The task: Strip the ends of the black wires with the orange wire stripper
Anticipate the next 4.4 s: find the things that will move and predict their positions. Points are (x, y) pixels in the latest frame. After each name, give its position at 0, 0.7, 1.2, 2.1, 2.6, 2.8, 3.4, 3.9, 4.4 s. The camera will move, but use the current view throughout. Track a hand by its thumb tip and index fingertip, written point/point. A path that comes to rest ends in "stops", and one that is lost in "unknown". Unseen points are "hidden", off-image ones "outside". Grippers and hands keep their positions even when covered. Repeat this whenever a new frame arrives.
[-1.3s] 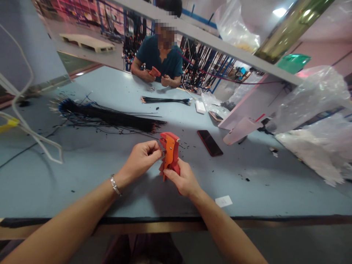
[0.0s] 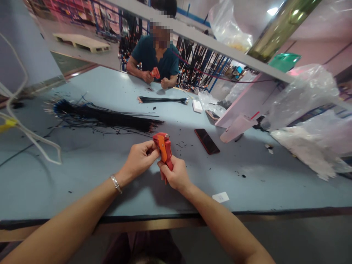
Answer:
orange wire stripper: (164, 153) (173, 151) (174, 151) (168, 152) (167, 152) (165, 152) (175, 151) (185, 149) (185, 151)
left hand: (159, 151)/(154, 157) (161, 149)/(157, 155) (161, 149)/(158, 155) (163, 151)/(160, 160) (163, 151)/(160, 159) (162, 150)/(158, 159) (160, 148)/(158, 155) (156, 150)/(158, 151) (151, 153)/(151, 154)
right hand: (159, 163)/(162, 169) (165, 161)/(165, 161) (167, 163)/(167, 161) (161, 167)/(162, 165) (161, 163)/(163, 168) (160, 163)/(163, 168) (170, 159)/(166, 158) (185, 155)/(178, 152) (184, 156)/(178, 153)

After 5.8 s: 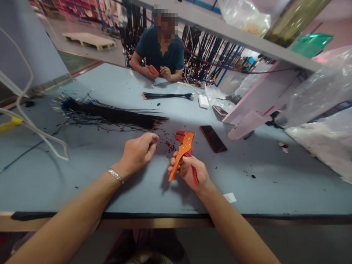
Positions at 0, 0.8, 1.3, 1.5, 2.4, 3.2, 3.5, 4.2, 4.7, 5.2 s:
orange wire stripper: (184, 150) (178, 156) (177, 155) (177, 155) (174, 156) stops
left hand: (155, 143)/(156, 140) (154, 141)/(160, 134) (153, 141)/(162, 134) (153, 141)/(161, 134) (157, 144)/(159, 143) (158, 144)/(160, 144) (158, 144)/(159, 144) (158, 144)/(159, 145) (157, 144)/(159, 146) (156, 144)/(157, 147)
right hand: (183, 157)/(176, 155) (180, 166)/(170, 166) (175, 167)/(171, 168) (175, 167)/(172, 168) (170, 172)/(169, 173) (172, 171)/(171, 173) (172, 172)/(171, 173) (172, 173)/(171, 179) (170, 173)/(171, 179) (167, 173)/(170, 183)

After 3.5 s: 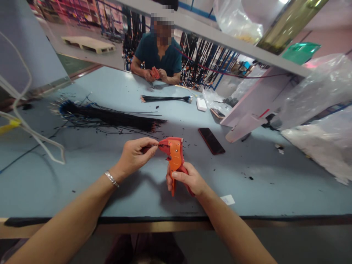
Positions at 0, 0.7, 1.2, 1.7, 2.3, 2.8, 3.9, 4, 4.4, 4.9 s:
orange wire stripper: (176, 158) (176, 160) (175, 160) (174, 161) (180, 155) (176, 156) (177, 161) (176, 161) (176, 162) (184, 153)
right hand: (171, 174)/(170, 176) (171, 175)/(170, 181) (169, 175)/(170, 182) (166, 175)/(169, 186) (173, 165)/(173, 172) (171, 172)/(167, 169) (174, 173)/(168, 178) (174, 173)/(168, 179) (173, 174)/(169, 180) (182, 160)/(175, 163)

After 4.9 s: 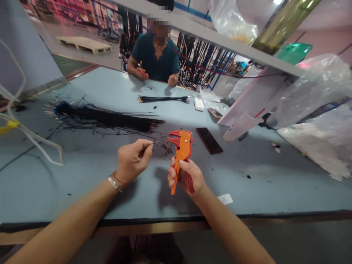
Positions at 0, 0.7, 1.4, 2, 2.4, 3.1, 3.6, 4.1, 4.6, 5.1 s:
orange wire stripper: (182, 153) (170, 155) (166, 153) (165, 152) (167, 152) (166, 153) (168, 152) (186, 149) (181, 153) (176, 156)
thin black wire: (153, 144) (155, 145) (156, 150) (156, 150) (158, 151) (158, 152) (158, 150) hidden hidden hidden
left hand: (151, 146)/(152, 147) (155, 146)/(152, 151) (161, 151)/(156, 157) (162, 151)/(156, 158) (162, 153)/(161, 157) (164, 151)/(161, 158) (161, 150)/(158, 156) unknown
right hand: (180, 161)/(173, 164) (164, 170)/(164, 165) (161, 169)/(162, 166) (161, 168)/(163, 167) (162, 166)/(162, 165) (161, 164)/(164, 167) (163, 160)/(166, 165) (187, 154)/(180, 152) (182, 162)/(172, 161) (177, 168)/(168, 167)

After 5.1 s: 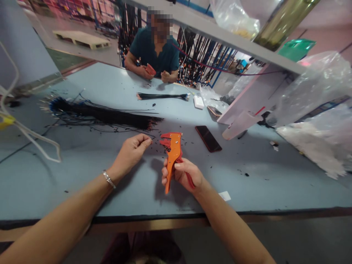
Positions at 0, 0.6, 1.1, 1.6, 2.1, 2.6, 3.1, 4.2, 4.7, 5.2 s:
orange wire stripper: (174, 154) (172, 157) (171, 157) (172, 157) (173, 158) (174, 158) (173, 157) (172, 156) (171, 155) (195, 145)
right hand: (175, 166)/(166, 165) (171, 171)/(164, 168) (169, 174)/(163, 170) (170, 175)/(164, 171) (170, 174)/(167, 174) (170, 174)/(168, 176) (167, 173)/(169, 178) (165, 169)/(170, 179) (164, 168)/(168, 178) (185, 152)/(183, 156)

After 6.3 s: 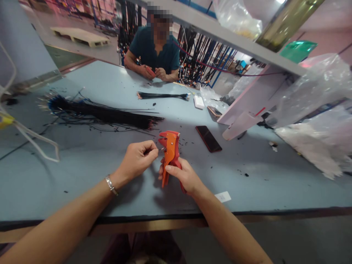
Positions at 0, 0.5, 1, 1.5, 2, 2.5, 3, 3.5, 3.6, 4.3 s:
orange wire stripper: (171, 153) (168, 152) (166, 152) (164, 152) (162, 151) (175, 150) (188, 147) (176, 153) stops
thin black wire: hidden hidden hidden hidden hidden hidden (148, 137) (155, 142) stops
left hand: (156, 151)/(152, 158) (157, 151)/(152, 159) (160, 154)/(155, 162) (160, 152)/(157, 160) (157, 150)/(160, 155) (160, 146)/(159, 152) (149, 141)/(151, 142) (155, 143)/(156, 143) stops
right hand: (165, 166)/(164, 163) (160, 169)/(162, 165) (161, 167)/(162, 170) (159, 165)/(162, 169) (159, 162)/(162, 168) (168, 158)/(168, 159) (183, 157)/(178, 153) (174, 165)/(168, 163) (174, 165)/(168, 163) (173, 168)/(167, 166)

